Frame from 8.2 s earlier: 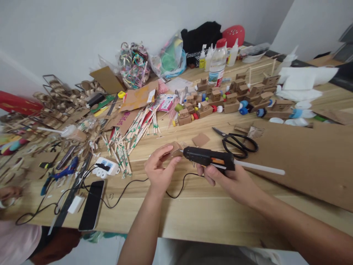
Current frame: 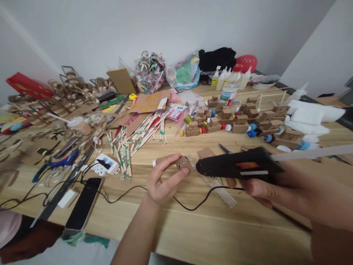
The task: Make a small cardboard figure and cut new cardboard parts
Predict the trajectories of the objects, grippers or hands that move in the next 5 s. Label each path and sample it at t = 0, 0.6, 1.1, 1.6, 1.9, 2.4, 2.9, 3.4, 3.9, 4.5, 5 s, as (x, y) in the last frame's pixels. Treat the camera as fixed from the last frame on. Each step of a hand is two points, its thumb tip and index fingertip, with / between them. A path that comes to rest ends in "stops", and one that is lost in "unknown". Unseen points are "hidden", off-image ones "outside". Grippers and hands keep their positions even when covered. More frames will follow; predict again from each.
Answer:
black hot glue gun: (238, 165) (220, 153) (245, 139) (222, 152) (218, 154) (214, 154) (212, 152) (214, 153) (224, 143) (222, 154) (213, 163)
small folded cardboard box piece: (184, 164) (185, 165) (183, 163) (188, 166) (190, 167) (190, 167) (189, 166) (187, 166) (176, 155) (183, 159) (183, 162)
left hand: (180, 170)/(187, 169) (181, 170)/(186, 168) (182, 169)/(184, 166) (185, 171)/(188, 169) (184, 171)/(190, 170) (185, 174)/(190, 172) (186, 173)/(189, 172) (184, 171)/(186, 169) (177, 162)/(169, 153) (178, 162)/(176, 153) (184, 164)/(180, 155)
right hand: (241, 178)/(238, 180) (186, 170)/(197, 164) (200, 152)/(208, 152) (188, 169)/(197, 163) (191, 173)/(209, 176) (189, 172)/(198, 171) (188, 173)/(197, 168) (186, 171)/(192, 165) (220, 150)/(204, 163) (190, 160)/(197, 160) (191, 166)/(194, 164)

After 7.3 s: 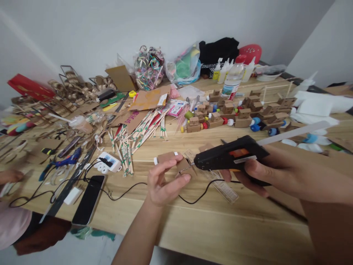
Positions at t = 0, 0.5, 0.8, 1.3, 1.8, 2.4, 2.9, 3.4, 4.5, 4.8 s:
black hot glue gun: (231, 156) (235, 157) (303, 167) (208, 145) (212, 148) (214, 148) (214, 144) (213, 145) (216, 140) (211, 146)
small folded cardboard box piece: (186, 168) (186, 167) (190, 167) (186, 161) (191, 166) (191, 167) (190, 164) (190, 164) (185, 160) (183, 155)
left hand: (184, 173)/(188, 176) (185, 174)/(190, 174) (189, 173)/(194, 173) (184, 166)/(189, 165) (189, 173)/(195, 173) (190, 173)/(196, 174) (189, 171)/(193, 169) (188, 171)/(195, 170) (188, 164)/(182, 159) (186, 157)/(177, 151)
right hand: (246, 160)/(231, 177) (250, 161)/(238, 173) unknown

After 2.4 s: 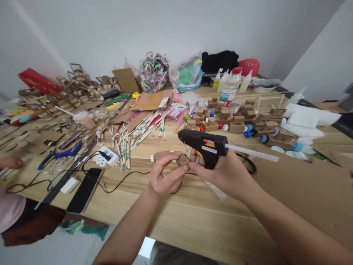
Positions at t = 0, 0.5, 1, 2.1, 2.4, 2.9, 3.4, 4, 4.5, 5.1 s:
small folded cardboard box piece: (184, 160) (183, 158) (183, 158) (179, 155) (178, 151) (178, 152) (181, 150) (184, 153) (182, 156) (180, 156)
left hand: (182, 167)/(187, 167) (182, 165)/(185, 162) (182, 166)/(187, 163) (181, 159)/(177, 154) (181, 152)/(173, 147) (182, 154)/(175, 148) (184, 156)/(176, 148) (184, 158)/(181, 152) (185, 160)/(180, 152) (175, 158)/(176, 154)
right hand: (187, 162)/(192, 158) (187, 156)/(191, 153) (184, 158)/(191, 153) (187, 152)/(193, 152) (183, 154)/(185, 151) (181, 155)/(189, 157) (183, 153)/(187, 150) (178, 154)/(188, 151) (182, 155)/(190, 150) (178, 157)/(187, 151)

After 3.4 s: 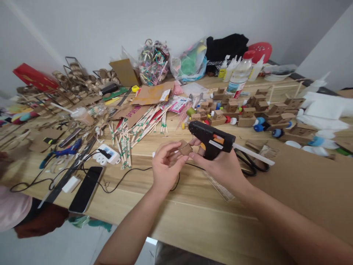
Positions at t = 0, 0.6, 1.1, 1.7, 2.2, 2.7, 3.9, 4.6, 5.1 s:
black hot glue gun: (212, 138) (208, 142) (212, 139) (209, 139) (211, 142) (204, 154) (207, 152) (210, 151) (210, 150)
small folded cardboard box piece: (185, 148) (189, 152) (186, 155) (184, 155) (180, 153) (172, 149) stops
left hand: (188, 156)/(179, 145) (188, 157)/(185, 150) (190, 159)/(184, 150) (178, 157)/(180, 152) (175, 156)/(176, 149) (169, 152)/(170, 146) stops
right hand: (188, 151)/(192, 147) (182, 153)/(193, 149) (186, 155)/(194, 147) (182, 157)/(192, 149) (185, 153)/(194, 149) (200, 160)/(198, 173) (204, 158)/(210, 174) (206, 157)/(215, 173) (207, 157)/(215, 173)

